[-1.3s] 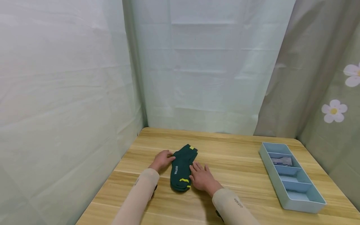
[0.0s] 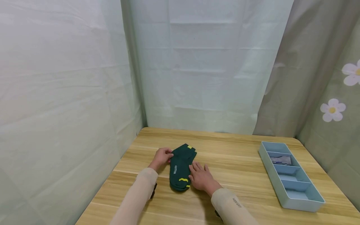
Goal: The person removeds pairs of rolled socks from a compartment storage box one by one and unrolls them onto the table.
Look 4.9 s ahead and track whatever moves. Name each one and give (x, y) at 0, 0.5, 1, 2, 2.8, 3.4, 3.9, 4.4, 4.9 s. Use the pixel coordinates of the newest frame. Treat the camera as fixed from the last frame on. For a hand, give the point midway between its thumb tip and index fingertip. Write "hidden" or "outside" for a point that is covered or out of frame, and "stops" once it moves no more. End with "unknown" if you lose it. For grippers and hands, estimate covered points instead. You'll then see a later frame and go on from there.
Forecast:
dark green sock with yellow marks: (181, 166) (175, 163) (165, 162) (166, 163) (164, 166) stops
left hand: (166, 155) (158, 155) (150, 153) (158, 169) (155, 171) (155, 172) (155, 171) (159, 166) (169, 160)

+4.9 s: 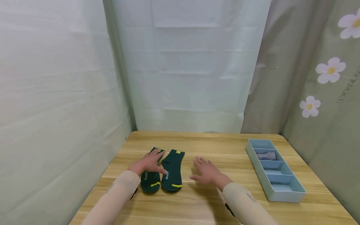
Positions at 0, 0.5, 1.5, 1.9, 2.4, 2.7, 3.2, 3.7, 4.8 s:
left hand: (159, 162) (170, 161) (199, 159) (216, 157) (240, 165) (255, 172) (271, 185) (272, 188) (269, 185)
right hand: (186, 169) (200, 164) (247, 152) (262, 151) (270, 153) (268, 154) (264, 155) stops

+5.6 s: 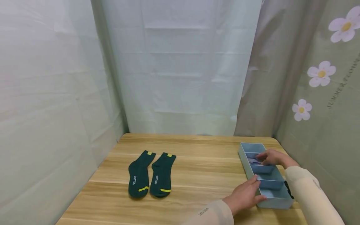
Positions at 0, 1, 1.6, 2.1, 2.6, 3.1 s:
pair of gray socks with blue logos: (256, 161) (256, 162) (256, 161) (258, 159) (257, 155) (258, 148)
left hand: (259, 191) (259, 191) (259, 192) (259, 191) (259, 190) (244, 164)
right hand: (254, 162) (250, 163) (251, 163) (253, 156) (255, 150) (256, 143)

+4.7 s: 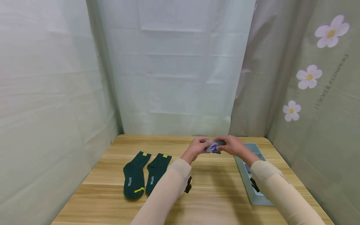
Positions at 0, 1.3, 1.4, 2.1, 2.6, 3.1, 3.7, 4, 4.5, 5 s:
pair of gray socks with blue logos: (214, 147) (203, 152) (202, 153) (201, 156) (199, 163) (198, 168) (196, 169) (196, 170) (197, 177) (197, 179)
left hand: (205, 141) (193, 148) (193, 149) (191, 151) (190, 159) (190, 166) (188, 167) stops
right hand: (209, 144) (200, 152) (199, 154) (197, 154) (197, 162) (195, 169) (195, 168) (194, 169) (198, 164) (196, 165)

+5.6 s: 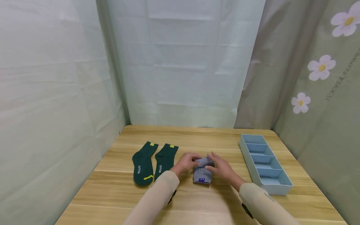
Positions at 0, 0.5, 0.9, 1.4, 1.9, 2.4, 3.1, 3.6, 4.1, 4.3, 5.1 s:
left hand: (195, 162) (194, 161) (194, 161) (194, 160) (194, 160) (193, 158) (195, 159) (194, 157) (193, 157) (193, 157) (193, 153)
right hand: (200, 161) (198, 172) (198, 174) (198, 178) stops

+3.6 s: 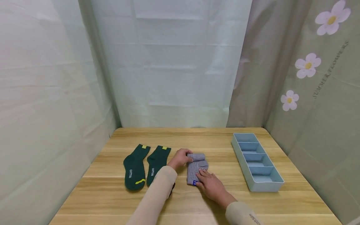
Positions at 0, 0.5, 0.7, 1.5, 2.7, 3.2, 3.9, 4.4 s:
left hand: (187, 158) (186, 158) (186, 158) (187, 154) (186, 153) (185, 150) (184, 151) (183, 145)

